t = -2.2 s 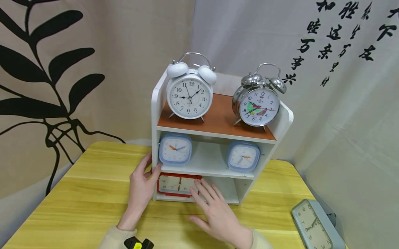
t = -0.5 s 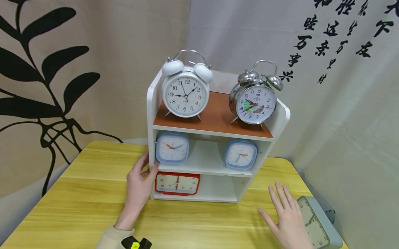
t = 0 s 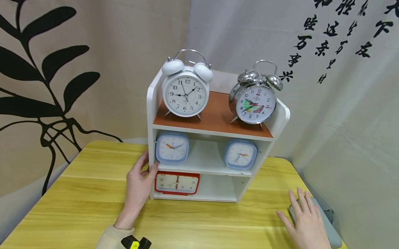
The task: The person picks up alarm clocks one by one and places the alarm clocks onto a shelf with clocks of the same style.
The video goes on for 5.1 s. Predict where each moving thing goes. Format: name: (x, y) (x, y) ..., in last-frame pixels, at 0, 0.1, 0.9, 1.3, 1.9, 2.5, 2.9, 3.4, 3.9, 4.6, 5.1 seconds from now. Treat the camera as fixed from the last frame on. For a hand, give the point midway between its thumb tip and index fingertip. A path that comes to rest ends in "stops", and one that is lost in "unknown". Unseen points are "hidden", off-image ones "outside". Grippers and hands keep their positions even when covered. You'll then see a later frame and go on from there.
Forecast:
gray rectangular alarm clock: (314, 224) (314, 224) (314, 224) (313, 224) (303, 223) (291, 221) (279, 219) (263, 218) (247, 215) (231, 210) (223, 204)
right hand: (279, 201) (283, 201) (302, 208) (306, 211) (298, 210) (282, 211) (271, 213) (253, 211) (239, 212) (221, 206) (218, 203)

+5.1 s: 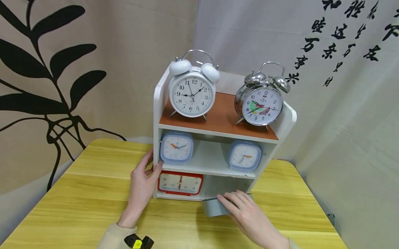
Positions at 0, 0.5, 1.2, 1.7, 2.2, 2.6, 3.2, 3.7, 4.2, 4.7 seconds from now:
gray rectangular alarm clock: (228, 205) (223, 200) (219, 196) (219, 194) (219, 193) (219, 193) (220, 193) (221, 192) stops
right hand: (221, 204) (215, 199) (211, 194) (212, 194) (213, 191) (213, 189) (214, 187) (216, 186) stops

